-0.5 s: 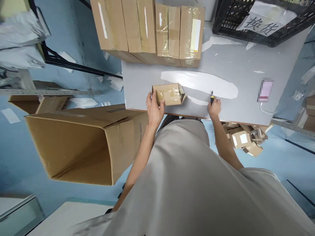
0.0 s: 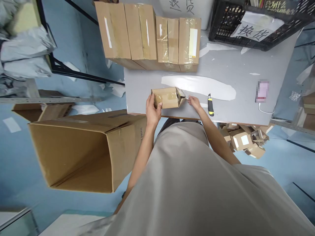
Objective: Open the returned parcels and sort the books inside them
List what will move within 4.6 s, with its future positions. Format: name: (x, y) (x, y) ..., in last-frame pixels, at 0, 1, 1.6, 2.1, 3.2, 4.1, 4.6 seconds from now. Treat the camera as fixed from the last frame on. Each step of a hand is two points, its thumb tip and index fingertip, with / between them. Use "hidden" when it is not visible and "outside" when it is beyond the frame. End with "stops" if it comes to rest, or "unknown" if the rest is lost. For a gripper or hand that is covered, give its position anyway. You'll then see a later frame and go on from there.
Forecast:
small cardboard parcel: (166, 98) (135, 94) (126, 87) (145, 91) (150, 91) (141, 87) (141, 87)
white foam wrapping sleeve: hidden hidden hidden (172, 97) (172, 97) (176, 97) (171, 87)
left hand: (163, 102)/(155, 93) (162, 96)/(164, 91) (160, 95)/(162, 94) (164, 109)/(166, 108) (155, 99)/(153, 98) (170, 98)/(176, 94) (160, 93)/(163, 91)

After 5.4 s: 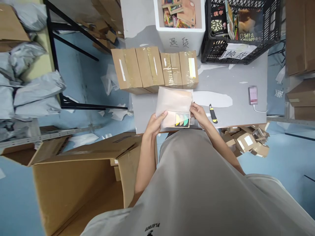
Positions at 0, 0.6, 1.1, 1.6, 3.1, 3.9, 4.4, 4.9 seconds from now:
white foam wrapping sleeve: (174, 102) (179, 111) hidden hidden hidden hidden hidden hidden
tan book with colorful semicircles: (176, 115) (209, 100) (203, 105) (190, 101) (182, 100) (180, 106) (178, 99) (180, 107)
left hand: (167, 111)/(168, 111) (168, 116)/(174, 116) (184, 114)/(181, 111) (176, 109)/(176, 106) (180, 109)/(178, 106) (169, 109)/(175, 108) (181, 110)/(178, 104) (168, 107)/(172, 107)
right hand: (187, 106)/(186, 107) (220, 100)/(217, 100) (215, 104)/(211, 102) (198, 105)/(198, 103) (188, 105)/(190, 95) (186, 106)/(183, 103) (174, 113)/(177, 99) (188, 108)/(184, 102)

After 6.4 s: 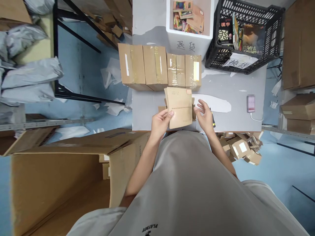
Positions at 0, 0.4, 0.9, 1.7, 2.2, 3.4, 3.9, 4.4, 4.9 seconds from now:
tan book with colorful semicircles: (179, 108) (183, 101) (184, 108) (183, 109) (182, 107) (201, 106) (177, 99) (162, 105) (176, 102)
left hand: (175, 111)/(176, 110) (190, 117)/(187, 114) (177, 112)/(176, 109) (170, 110)/(172, 106) (172, 106)/(170, 110) (198, 117)/(203, 109) (172, 99)/(176, 101) unknown
right hand: (192, 107)/(193, 100) (180, 113)/(181, 106) (193, 110)/(186, 108) (195, 108)/(191, 104) (193, 108)/(193, 111) (189, 110)/(186, 111) (184, 112)/(184, 110) (165, 122)/(164, 119) (183, 106)/(186, 104)

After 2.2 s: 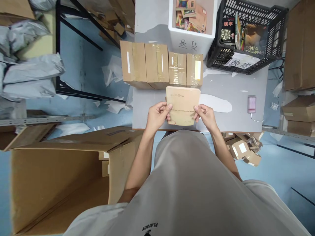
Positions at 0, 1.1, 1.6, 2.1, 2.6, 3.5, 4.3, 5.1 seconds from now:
tan book with colorful semicircles: (183, 106) (202, 105) (177, 97) (164, 103) (178, 100) (181, 106) (198, 108) (239, 36)
left hand: (173, 105)/(171, 108) (198, 116)/(204, 109) (173, 97)/(177, 100) unknown
right hand: (194, 107)/(194, 110) (190, 109)/(187, 110) (185, 111)/(185, 109) (166, 120)/(165, 118) (184, 105)/(187, 103) (176, 106)/(176, 109) (207, 116)/(208, 107) (240, 61)/(241, 61)

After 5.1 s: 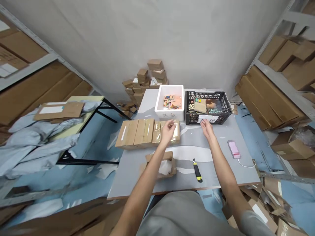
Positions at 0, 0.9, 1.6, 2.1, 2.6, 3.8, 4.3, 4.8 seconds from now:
small cardboard parcel: (161, 165) (165, 163) (190, 201) (256, 227) outside hidden hidden hidden
white foam wrapping sleeve: (165, 167) (165, 167) (189, 203) (255, 227) outside hidden hidden hidden
left hand: (176, 123)/(174, 120) (148, 169)/(150, 172) (174, 204)/(177, 196) (243, 227)/(239, 213) (293, 233)/(284, 226) (167, 197)/(169, 194) (150, 172)/(151, 170) (138, 165)/(137, 164)
right hand: (203, 119)/(205, 119) (172, 170)/(173, 171) (202, 224)/(202, 223) outside outside (208, 192)/(206, 187) (181, 175)/(183, 173) (169, 160)/(170, 160)

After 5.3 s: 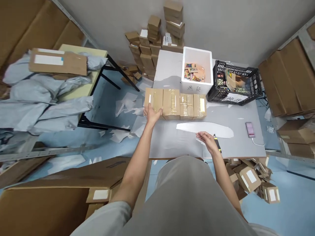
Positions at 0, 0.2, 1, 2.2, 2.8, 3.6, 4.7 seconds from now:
larger taped cardboard parcel: (153, 103) (153, 102) (145, 125) (191, 145) (189, 142) (188, 140) (189, 145)
right hand: (200, 132)/(199, 134) (196, 137)/(195, 138) (190, 138)/(190, 140) (204, 153)/(204, 144) (204, 140)/(203, 140) (205, 145)/(204, 143) (203, 152)/(202, 147)

